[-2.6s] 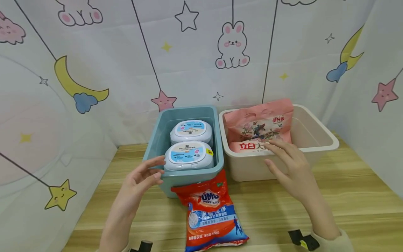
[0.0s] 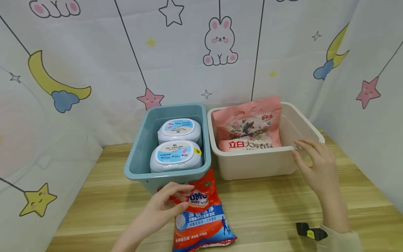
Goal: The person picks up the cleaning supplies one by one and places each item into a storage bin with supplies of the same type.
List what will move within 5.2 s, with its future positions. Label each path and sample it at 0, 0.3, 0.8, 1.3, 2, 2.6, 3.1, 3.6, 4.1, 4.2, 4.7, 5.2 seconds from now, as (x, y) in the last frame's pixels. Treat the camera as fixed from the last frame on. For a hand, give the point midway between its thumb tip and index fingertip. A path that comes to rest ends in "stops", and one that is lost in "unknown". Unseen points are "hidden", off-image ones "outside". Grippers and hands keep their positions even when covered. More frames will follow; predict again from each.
left hand: (188, 194) (196, 202) (199, 208) (200, 213) (201, 216) (202, 222) (205, 227) (205, 227) (207, 227) stops

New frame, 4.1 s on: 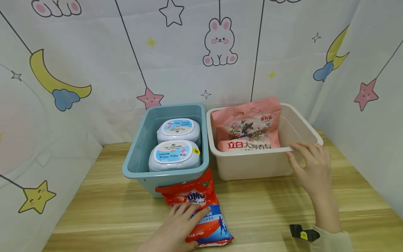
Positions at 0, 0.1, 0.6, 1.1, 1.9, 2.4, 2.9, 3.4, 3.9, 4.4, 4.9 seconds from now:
red and blue OMO detergent bag: (196, 210) (196, 210) (196, 211) (196, 211) (196, 211) (198, 219) (200, 222) (204, 221) (208, 219) (213, 216) (218, 213)
left hand: (204, 227) (204, 226) (204, 229) (204, 229) (205, 229) (206, 234) (208, 236) (214, 236) (214, 233) (220, 231) (226, 230)

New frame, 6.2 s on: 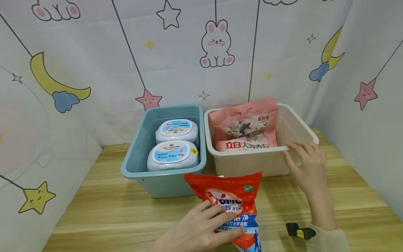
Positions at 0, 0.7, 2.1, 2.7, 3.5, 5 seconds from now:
red and blue OMO detergent bag: (225, 213) (229, 208) (234, 193) (236, 186) (240, 176) (246, 155)
left hand: (235, 242) (239, 239) (239, 215) (242, 208) (246, 196) (249, 176)

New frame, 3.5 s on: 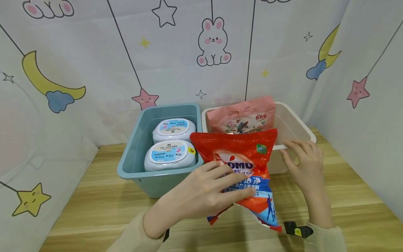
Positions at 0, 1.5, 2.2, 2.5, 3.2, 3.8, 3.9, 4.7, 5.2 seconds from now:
red and blue OMO detergent bag: (238, 176) (243, 154) (246, 144) (244, 137) (240, 122) (241, 123) (240, 122) (235, 119) (235, 118)
left hand: (244, 195) (247, 175) (250, 163) (246, 154) (243, 137) (245, 136) (243, 135) (238, 129) (239, 126)

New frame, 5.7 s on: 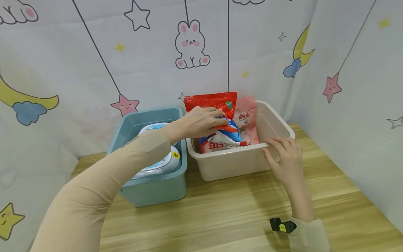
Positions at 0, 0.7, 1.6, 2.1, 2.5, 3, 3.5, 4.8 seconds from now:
red and blue OMO detergent bag: (214, 122) (213, 128) (214, 133) (213, 136) stops
left hand: (220, 128) (221, 132) (222, 137) (221, 142) (220, 144) (219, 146) (220, 134) (211, 129)
right hand: (260, 145) (260, 145) (260, 145) (259, 145) (259, 145) (259, 146) (259, 145) (253, 137)

